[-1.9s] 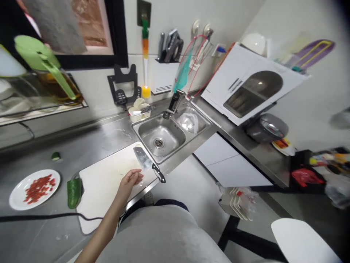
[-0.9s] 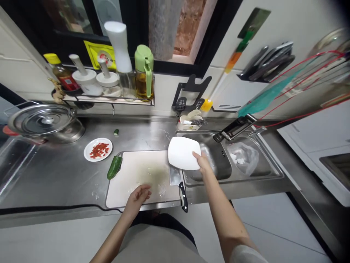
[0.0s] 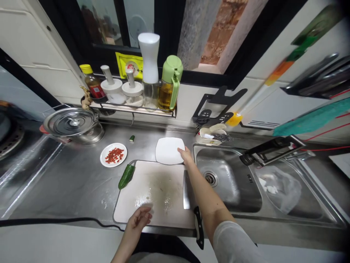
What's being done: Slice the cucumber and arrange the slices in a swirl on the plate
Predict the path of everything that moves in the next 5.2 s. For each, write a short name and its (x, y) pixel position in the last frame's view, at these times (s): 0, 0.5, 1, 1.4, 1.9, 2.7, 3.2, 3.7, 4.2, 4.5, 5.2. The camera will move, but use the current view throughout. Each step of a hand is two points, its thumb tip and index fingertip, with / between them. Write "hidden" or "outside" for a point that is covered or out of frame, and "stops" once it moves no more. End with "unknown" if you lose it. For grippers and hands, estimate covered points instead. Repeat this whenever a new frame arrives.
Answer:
black-handled kitchen knife: (191, 202) (191, 202) (191, 202) (191, 202) (191, 202) (191, 201) (190, 202) (184, 206) (151, 198) (175, 204) (176, 189)
long green cucumber piece: (127, 176) (127, 176) (127, 176) (127, 176) (127, 176) (128, 173) (128, 171) (126, 180) (128, 188) (132, 190) (154, 192)
left hand: (148, 213)/(149, 210) (147, 210)/(149, 207) (147, 211)/(149, 208) (147, 210)/(150, 208) (153, 208)/(154, 205) (131, 183)/(127, 174) (131, 176)/(125, 167) (130, 184)/(123, 174) (132, 193)/(126, 182) (137, 195)/(132, 183) (156, 200)/(159, 187)
right hand: (177, 148)/(180, 145) (177, 149)/(181, 147) (177, 151)/(183, 151) (177, 151)/(182, 151) (186, 156)/(191, 154) (194, 215)/(196, 211) (192, 213)/(196, 208) (185, 214)/(185, 208) (152, 208)/(150, 201) (177, 211)/(175, 205) (180, 204)/(180, 200)

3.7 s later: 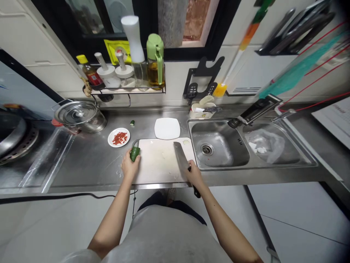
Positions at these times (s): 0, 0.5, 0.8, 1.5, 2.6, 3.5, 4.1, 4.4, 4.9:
black-handled kitchen knife: (184, 164) (157, 164) (177, 165) (176, 154) (169, 155) stops
long green cucumber piece: (134, 154) (137, 160) (141, 161) (160, 160) (161, 158) stops
left hand: (138, 155)/(131, 148) (141, 161)/(134, 154) (145, 163)/(139, 155) (161, 164)/(162, 155) (162, 160)/(163, 156) stops
right hand: (186, 169)/(185, 166) (159, 170)/(157, 166) (179, 170)/(178, 167) (181, 164)/(181, 162) (175, 167)/(174, 166) (176, 168)/(173, 168) stops

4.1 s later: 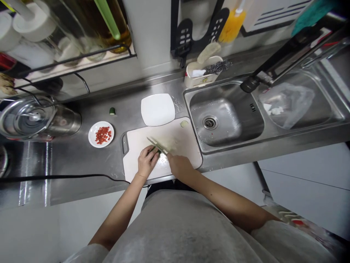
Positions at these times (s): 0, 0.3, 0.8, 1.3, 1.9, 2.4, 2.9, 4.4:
black-handled kitchen knife: (161, 148) (163, 148) (164, 148) (165, 149) (172, 147) (176, 150) stops
thin cucumber slice: hidden hidden hidden hidden (166, 143) (166, 145) (162, 136) (184, 125)
left hand: (157, 154)/(158, 150) (157, 154)/(158, 150) (157, 153)/(158, 148) (157, 154)/(157, 148) (153, 150)/(151, 143) (164, 141)/(166, 141) (160, 137)/(157, 136) (151, 150)/(153, 147)
right hand: (174, 161)/(171, 160) (175, 161)/(171, 160) (177, 161)/(172, 160) (174, 161)/(171, 159) (181, 160)/(180, 147) (184, 160)/(180, 148) (185, 160)/(183, 148) (185, 161)/(185, 157)

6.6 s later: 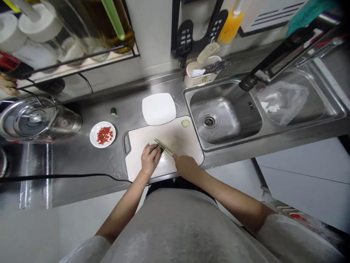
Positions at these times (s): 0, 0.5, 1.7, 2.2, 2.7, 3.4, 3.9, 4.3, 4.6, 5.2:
black-handled kitchen knife: (167, 150) (168, 148) (177, 149) (173, 148) (177, 147) (170, 152) (169, 155) stops
thin cucumber slice: hidden hidden (166, 142) (158, 138) (151, 136) stops
left hand: (160, 151)/(161, 149) (159, 151)/(161, 149) (163, 143)/(163, 137) (153, 137)/(155, 136) (147, 135)/(147, 132) (158, 153)/(159, 148) (158, 156)/(160, 151) stops
right hand: (180, 163)/(176, 161) (179, 161)/(177, 160) (183, 159)/(182, 147) (183, 159)/(181, 147) (188, 158)/(186, 151) (180, 161)/(180, 160) (180, 165)/(180, 164) (180, 170)/(179, 165) (180, 169)/(179, 166) (180, 166)/(178, 165)

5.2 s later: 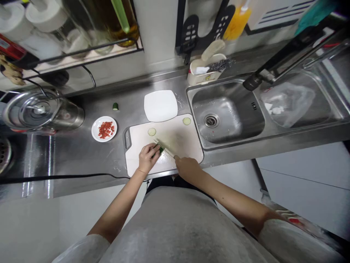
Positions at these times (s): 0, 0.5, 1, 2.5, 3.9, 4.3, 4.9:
black-handled kitchen knife: (168, 150) (167, 148) (167, 148) (173, 149) (184, 147) (176, 150) (169, 152)
left hand: (158, 151)/(159, 147) (158, 151)/(160, 147) (158, 151)/(160, 147) (158, 153)/(158, 145) (152, 130)/(153, 128) (156, 148)/(159, 145) (158, 150)/(160, 147)
right hand: (179, 163)/(177, 162) (178, 162)/(176, 160) (179, 162)/(177, 161) (180, 158)/(180, 154) (193, 158)/(194, 149) (184, 159)/(185, 158) (177, 161)/(179, 161)

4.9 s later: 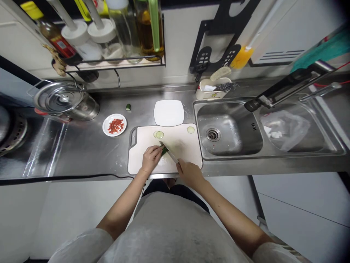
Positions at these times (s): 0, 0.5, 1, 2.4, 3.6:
black-handled kitchen knife: (171, 155) (171, 155) (171, 153) (172, 154) (182, 153)
left hand: (161, 151)/(163, 149) (161, 151)/(163, 149) (161, 151)/(164, 149) (161, 150)/(164, 148) (164, 142)/(165, 136)
right hand: (178, 164)/(179, 165) (178, 165)/(178, 165) (177, 166)/(177, 165) (179, 167)/(178, 166) (185, 164)/(187, 153)

